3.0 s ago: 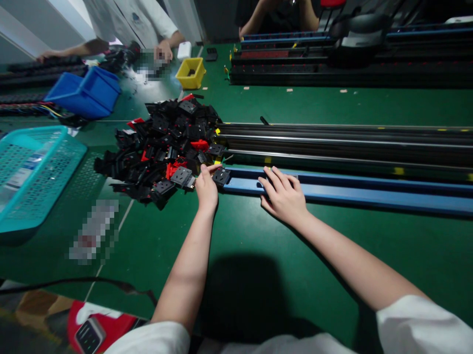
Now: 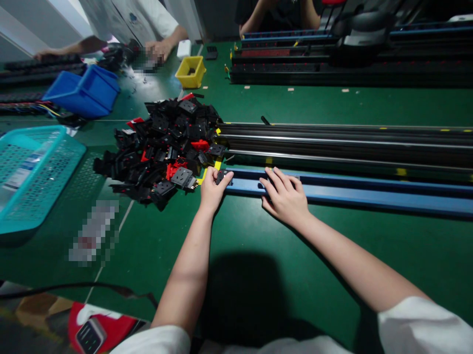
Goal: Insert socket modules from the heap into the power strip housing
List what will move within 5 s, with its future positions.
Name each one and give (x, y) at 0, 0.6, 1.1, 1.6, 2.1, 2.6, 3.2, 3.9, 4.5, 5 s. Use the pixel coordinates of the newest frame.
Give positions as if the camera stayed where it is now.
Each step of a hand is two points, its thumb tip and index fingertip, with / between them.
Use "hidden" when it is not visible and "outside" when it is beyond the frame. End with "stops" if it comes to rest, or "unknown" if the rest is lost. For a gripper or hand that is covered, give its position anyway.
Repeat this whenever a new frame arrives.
dark gray socket module: (223, 177) (252, 180) (252, 180) (256, 180) (258, 182) (259, 181) (260, 181) hidden hidden hidden
left hand: (231, 174)/(215, 180) (237, 176)/(236, 185) (244, 180)/(242, 183) (251, 183)/(247, 182) (259, 196)/(254, 175) (259, 196)/(254, 175) (259, 194)/(251, 181) (240, 181)/(241, 174) (215, 168)/(217, 168) (211, 170)/(204, 161)
right hand: (266, 195)/(261, 180) (265, 196)/(261, 179) (265, 195)/(262, 179) (265, 195)/(268, 170) unknown

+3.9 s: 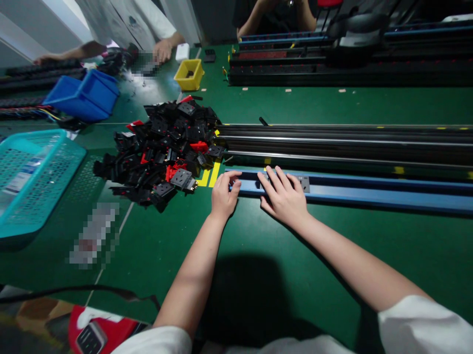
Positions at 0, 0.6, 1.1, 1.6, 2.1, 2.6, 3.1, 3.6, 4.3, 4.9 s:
left hand: (239, 182)/(240, 174) (214, 169)/(215, 169) (209, 171)/(202, 162) (216, 172)/(210, 159) (213, 176)/(207, 163) (215, 174)/(211, 160) (210, 175)/(207, 163) (218, 172)/(213, 170) (214, 173)/(214, 162) (207, 170)/(213, 165)

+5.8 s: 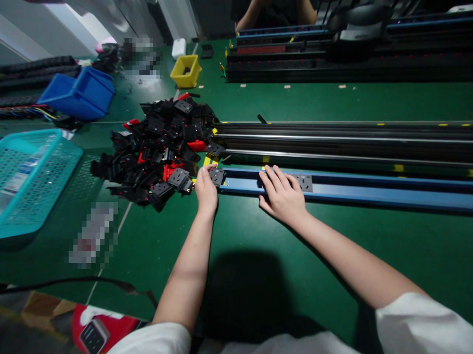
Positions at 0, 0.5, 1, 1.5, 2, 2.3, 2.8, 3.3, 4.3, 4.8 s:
dark gray socket module: (217, 177) (215, 176) (219, 177) (220, 177) (222, 177) (222, 177) (228, 178) (228, 178) (227, 177) (240, 179)
left hand: (202, 168)/(215, 167) (203, 168)/(214, 167) (208, 169)/(218, 164) (210, 169)/(219, 164) (214, 171)/(220, 164) (213, 172)/(219, 164) (221, 173)/(225, 163) (226, 175)/(224, 162) (229, 176)/(219, 182) (236, 178)/(230, 181)

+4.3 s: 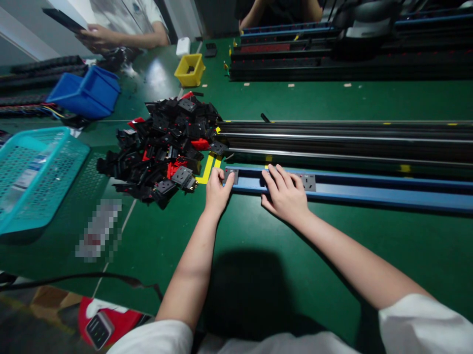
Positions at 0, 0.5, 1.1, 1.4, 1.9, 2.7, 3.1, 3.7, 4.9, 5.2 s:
dark gray socket module: (231, 176) (243, 177) (257, 178) (257, 179) (257, 180) (258, 179) (260, 179) (262, 179) (263, 178) (266, 179)
dark gray socket module with metal contacts: (183, 177) (183, 177) (183, 177) (183, 177) (183, 177) (183, 177) (183, 177) (183, 177) (204, 173) (205, 173)
left hand: (232, 175)/(222, 180) (239, 177)/(233, 180) (256, 195)/(248, 177) (255, 193)/(249, 173) (255, 194)/(250, 172) (256, 194)/(248, 181) (255, 192)/(248, 180) (167, 163)/(160, 153) (191, 166)/(184, 159) (197, 169)/(195, 166)
right hand: (265, 193)/(263, 171) (265, 193)/(263, 171) (266, 193)/(266, 167) (266, 194)/(266, 168) (266, 193)/(265, 168) (266, 193)/(266, 168) (265, 193)/(262, 170) (263, 193)/(252, 177) (263, 194)/(253, 177) (263, 194)/(257, 178)

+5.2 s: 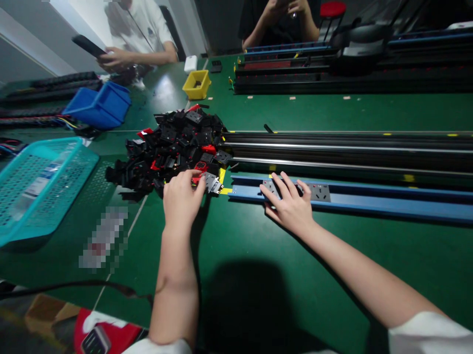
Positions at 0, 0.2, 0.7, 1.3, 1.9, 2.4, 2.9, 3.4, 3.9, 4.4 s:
dark gray socket module with metal contacts: (211, 183) (213, 184) (216, 186) (217, 189) (221, 192) (222, 190) (223, 189) (225, 189) (223, 186) (222, 185)
left hand: (204, 178)/(201, 175) (213, 188)/(211, 179) (219, 193)/(217, 179) (217, 199)/(219, 179) (224, 202)/(225, 179) (217, 197)/(227, 179) (218, 193)/(225, 180) (217, 193)/(220, 189) (217, 189)/(220, 186) (218, 188)/(221, 182)

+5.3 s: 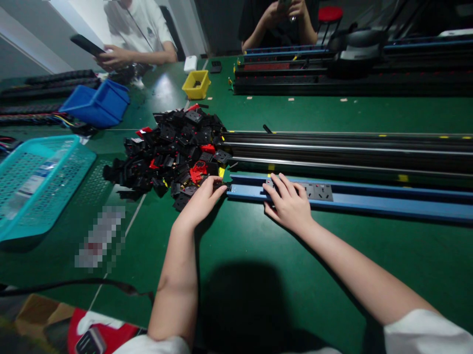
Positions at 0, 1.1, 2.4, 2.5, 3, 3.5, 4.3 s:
left hand: (225, 187)/(224, 181) (226, 196)/(218, 174) stops

